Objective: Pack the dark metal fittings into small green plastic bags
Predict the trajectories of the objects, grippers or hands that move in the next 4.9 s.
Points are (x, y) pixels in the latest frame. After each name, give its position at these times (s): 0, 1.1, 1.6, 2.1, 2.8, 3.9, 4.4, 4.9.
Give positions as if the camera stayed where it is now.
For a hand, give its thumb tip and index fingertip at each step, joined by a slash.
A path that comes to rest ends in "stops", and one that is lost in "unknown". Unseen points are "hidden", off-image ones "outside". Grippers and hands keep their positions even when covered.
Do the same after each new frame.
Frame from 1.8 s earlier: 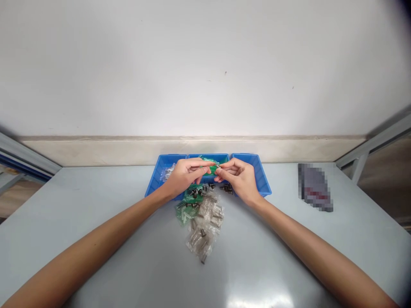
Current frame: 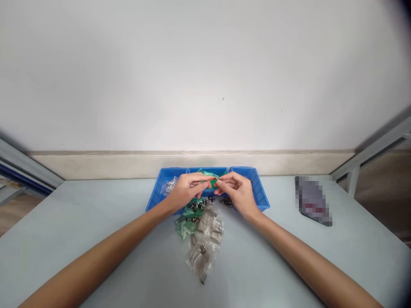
left hand: (210, 184)/(215, 182) (211, 182)/(209, 188) (211, 182)/(208, 189) (212, 184)/(210, 185) stops

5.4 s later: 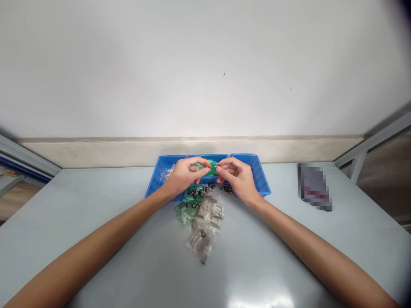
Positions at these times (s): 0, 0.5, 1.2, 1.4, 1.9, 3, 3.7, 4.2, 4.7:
left hand: (210, 170)/(209, 169) (210, 169)/(209, 170) (211, 172)/(211, 171) (211, 172)/(214, 171) stops
right hand: (217, 168)/(219, 167) (214, 172)/(218, 170) (212, 176)/(217, 174) (213, 175)/(218, 175) stops

